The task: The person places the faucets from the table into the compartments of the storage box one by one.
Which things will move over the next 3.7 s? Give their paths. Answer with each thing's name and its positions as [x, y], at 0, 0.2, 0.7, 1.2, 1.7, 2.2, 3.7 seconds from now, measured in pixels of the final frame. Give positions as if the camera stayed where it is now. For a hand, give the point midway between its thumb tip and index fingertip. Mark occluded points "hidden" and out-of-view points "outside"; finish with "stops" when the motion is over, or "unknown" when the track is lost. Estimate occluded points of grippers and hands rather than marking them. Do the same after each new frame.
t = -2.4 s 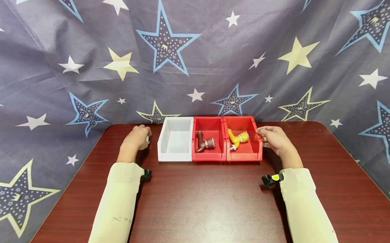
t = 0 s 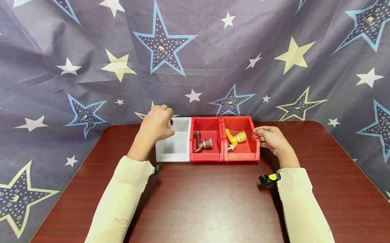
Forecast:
brown faucet with blue-and-white tip: [171, 124] [176, 123] [183, 128] [181, 132] [181, 135] [182, 137] [182, 139]
left hand: [165, 125] [171, 125] [179, 130] [178, 134] [176, 138] [177, 140] [180, 138]

